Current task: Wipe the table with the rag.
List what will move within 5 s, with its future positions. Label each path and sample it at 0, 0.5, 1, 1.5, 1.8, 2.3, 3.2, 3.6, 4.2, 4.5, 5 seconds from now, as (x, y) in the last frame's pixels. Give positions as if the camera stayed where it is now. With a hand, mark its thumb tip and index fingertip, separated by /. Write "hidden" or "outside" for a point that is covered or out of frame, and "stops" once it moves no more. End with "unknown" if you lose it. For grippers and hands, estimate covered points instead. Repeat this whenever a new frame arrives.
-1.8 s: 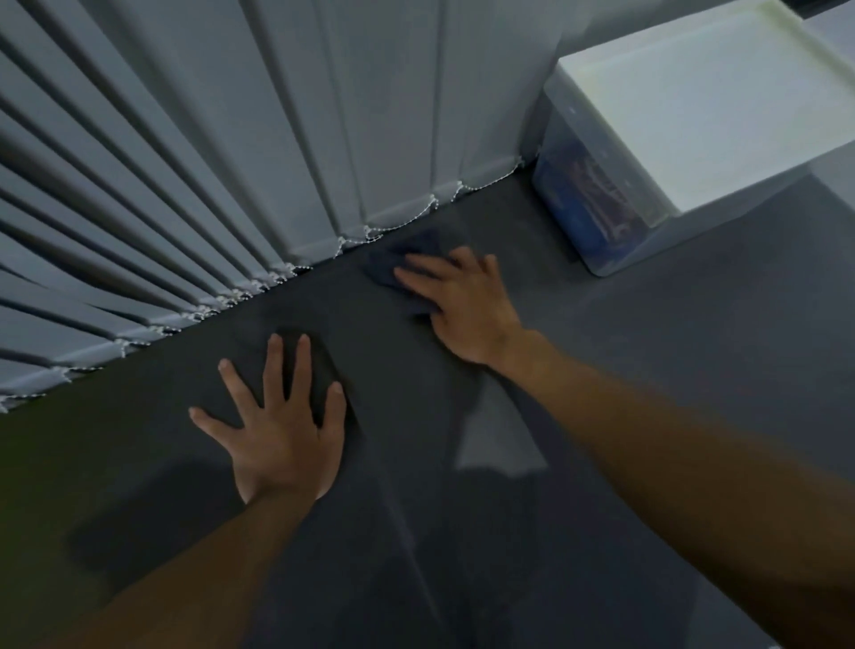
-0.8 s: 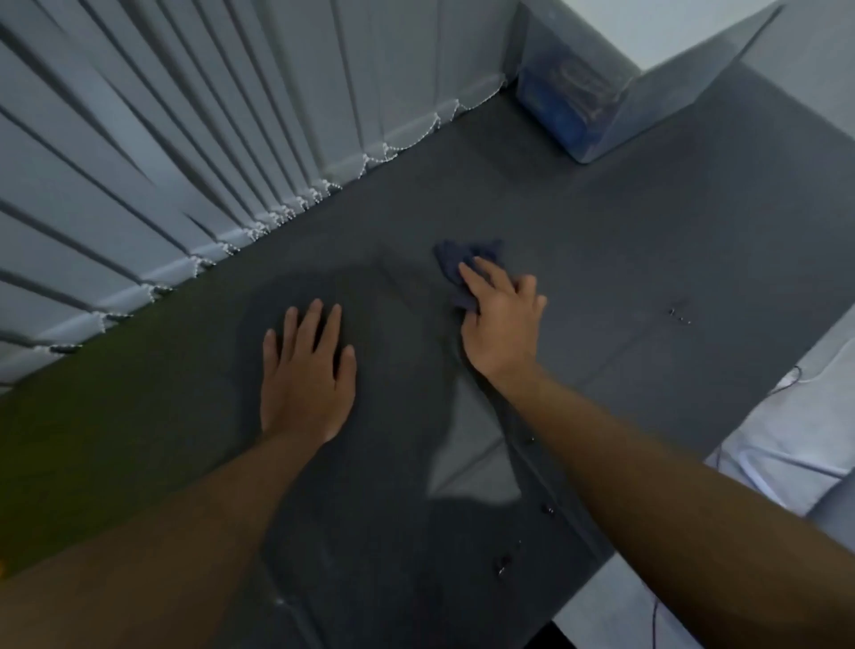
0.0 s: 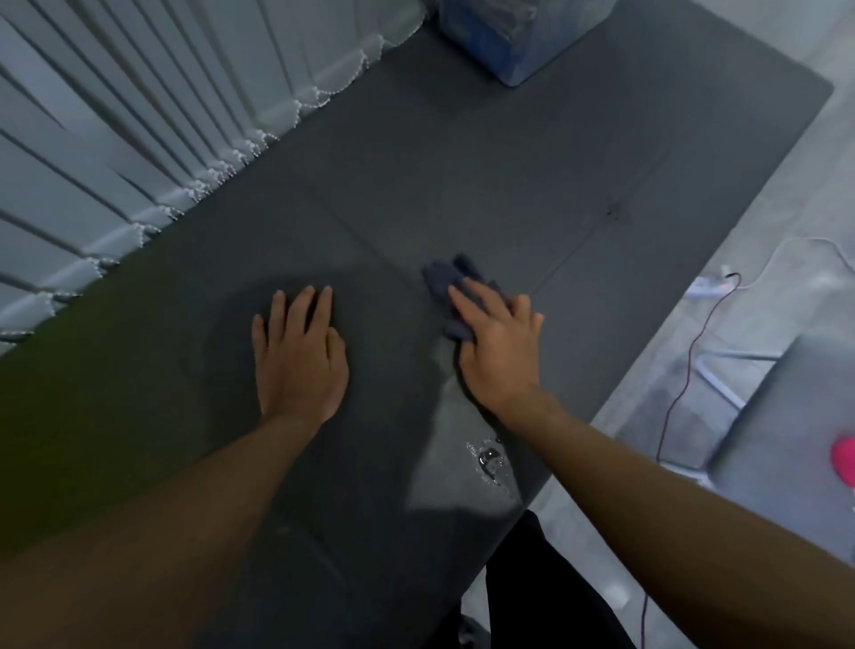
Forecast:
dark blue rag: (457, 290) (475, 357) (468, 401) (546, 303) (517, 334) (570, 196) (493, 104) (505, 108) (543, 226) (579, 248) (633, 226)
left hand: (328, 332)/(320, 291) (401, 330)/(381, 288) (400, 330)/(391, 291) (426, 286)/(409, 261) (460, 259)/(432, 219) (461, 257)/(432, 217) (460, 261)/(429, 219) (458, 262)/(428, 220) (463, 257)/(451, 220) (473, 247)/(454, 219) (565, 197)/(540, 157)
right hand: (469, 332)/(452, 290) (493, 409)/(464, 369) (496, 440)/(469, 397) (559, 341)/(549, 298) (544, 376)/(514, 336) (588, 229)/(569, 191) (503, 136)/(488, 106) (519, 139)/(502, 113) (562, 244)/(545, 229) (582, 275)/(567, 253) (648, 244)/(633, 222)

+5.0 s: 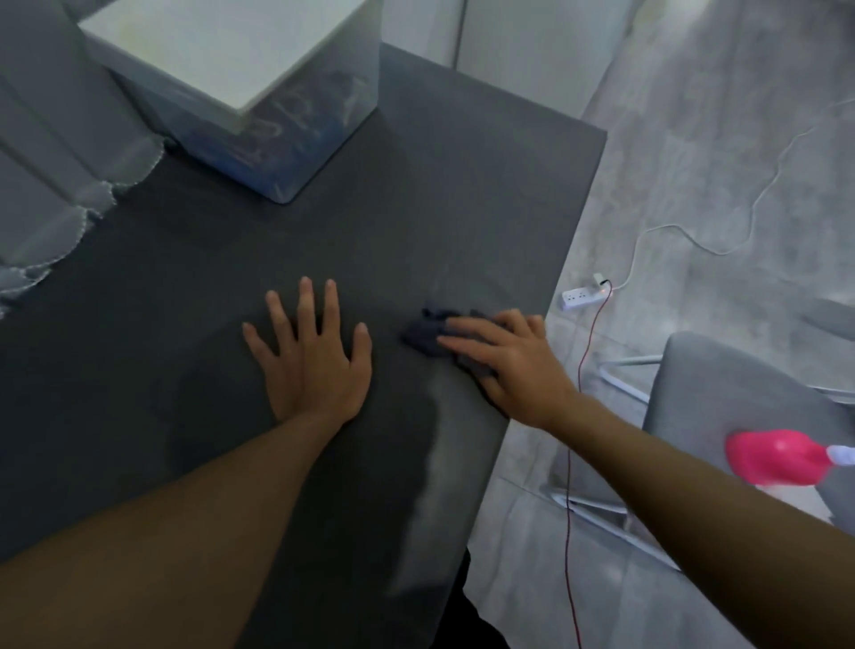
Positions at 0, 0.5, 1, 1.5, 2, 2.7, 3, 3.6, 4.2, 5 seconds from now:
dark blue rag: (444, 336) (485, 228) (391, 211) (320, 207) (390, 182) (468, 246) (476, 271) (496, 222) (500, 105) (417, 61)
left hand: (361, 323)/(326, 282) (365, 323)/(324, 280) (364, 323)/(319, 285) (364, 327)/(320, 290) (358, 328)/(324, 289) (358, 318)/(327, 282) (383, 311)/(341, 268) (426, 211)/(383, 179) (424, 207)/(381, 177) (420, 214)/(378, 184)
right hand: (464, 352)/(443, 331) (493, 253)/(480, 229) (403, 242)/(380, 223) (352, 225)/(321, 219) (415, 198)/(395, 185) (493, 272)/(473, 248) (503, 294)/(480, 269) (519, 256)/(493, 235) (500, 129)/(486, 110) (427, 90)/(410, 72)

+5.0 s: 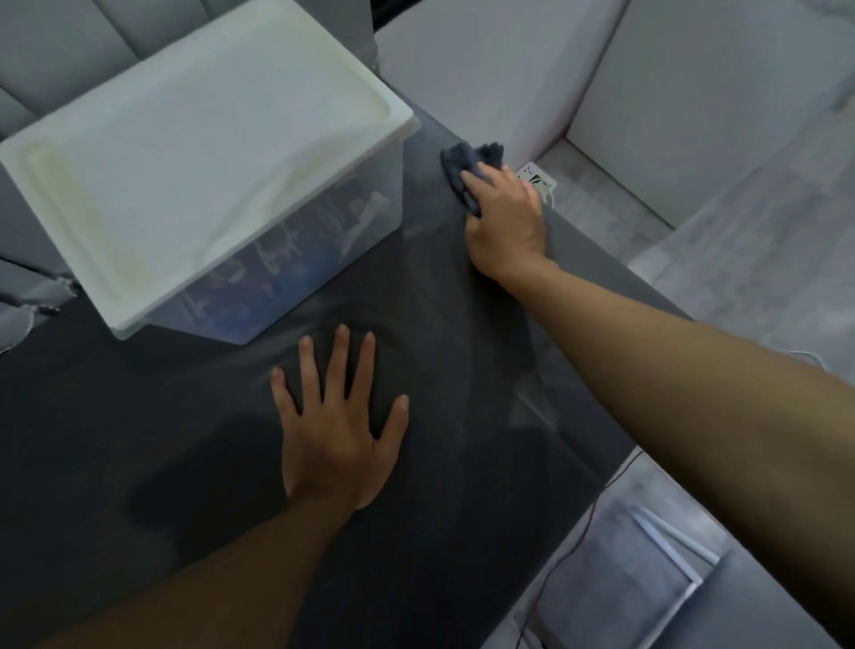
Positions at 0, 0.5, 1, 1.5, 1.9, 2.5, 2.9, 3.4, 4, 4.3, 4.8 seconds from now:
dark blue rag: (472, 171) (417, 163) (491, 205) (505, 272) (589, 285) (497, 392) (426, 437) (291, 413) (173, 398) (81, 400) (72, 311)
left hand: (397, 398)/(361, 339) (397, 400)/(363, 342) (399, 399)/(364, 341) (399, 396)/(363, 336) (402, 396)/(364, 336) (402, 402)/(359, 338) (318, 424)/(294, 370) (150, 500)/(128, 441) (22, 509)/outside (29, 505)/outside (41, 501)/(4, 450)
right hand: (473, 212)/(462, 179) (435, 202)/(396, 183) (491, 246)/(475, 212) (520, 320)/(496, 287) (573, 331)/(564, 291) (520, 448)/(491, 409) (433, 502)/(413, 458) (315, 464)/(290, 428) (200, 438)/(179, 408) (126, 429)/(99, 404) (106, 337)/(85, 310)

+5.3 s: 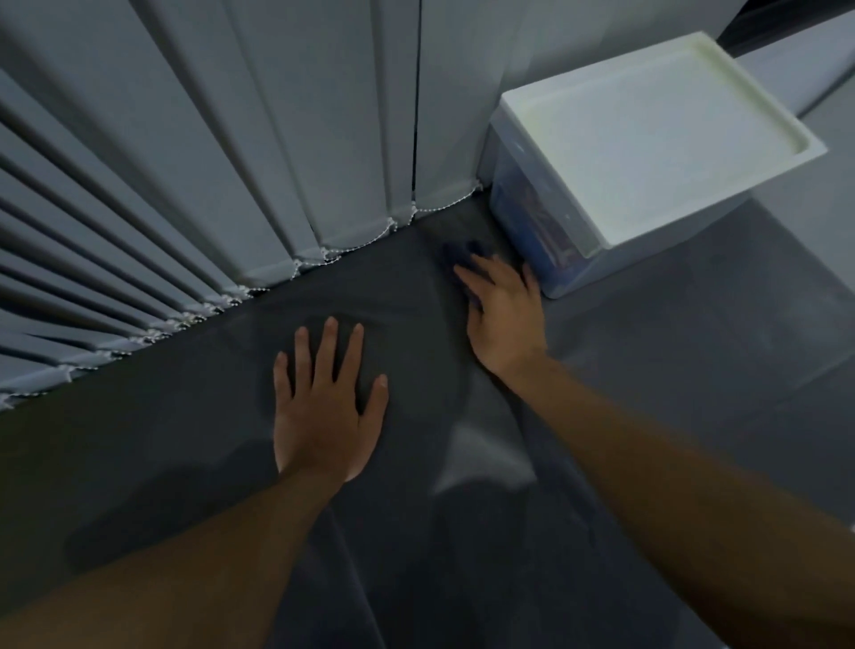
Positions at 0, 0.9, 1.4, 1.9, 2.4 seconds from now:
dark blue rag: (466, 258) (626, 429) (711, 428) (723, 418) (813, 313)
left hand: (377, 377)/(351, 329) (473, 419)/(460, 365) (602, 424)/(589, 369) (686, 408)/(663, 351) (674, 405)/(659, 349)
right hand: (476, 290)/(460, 265) (634, 483)/(623, 439) (714, 480)/(703, 438) (751, 466)/(726, 432) (826, 352)/(808, 322)

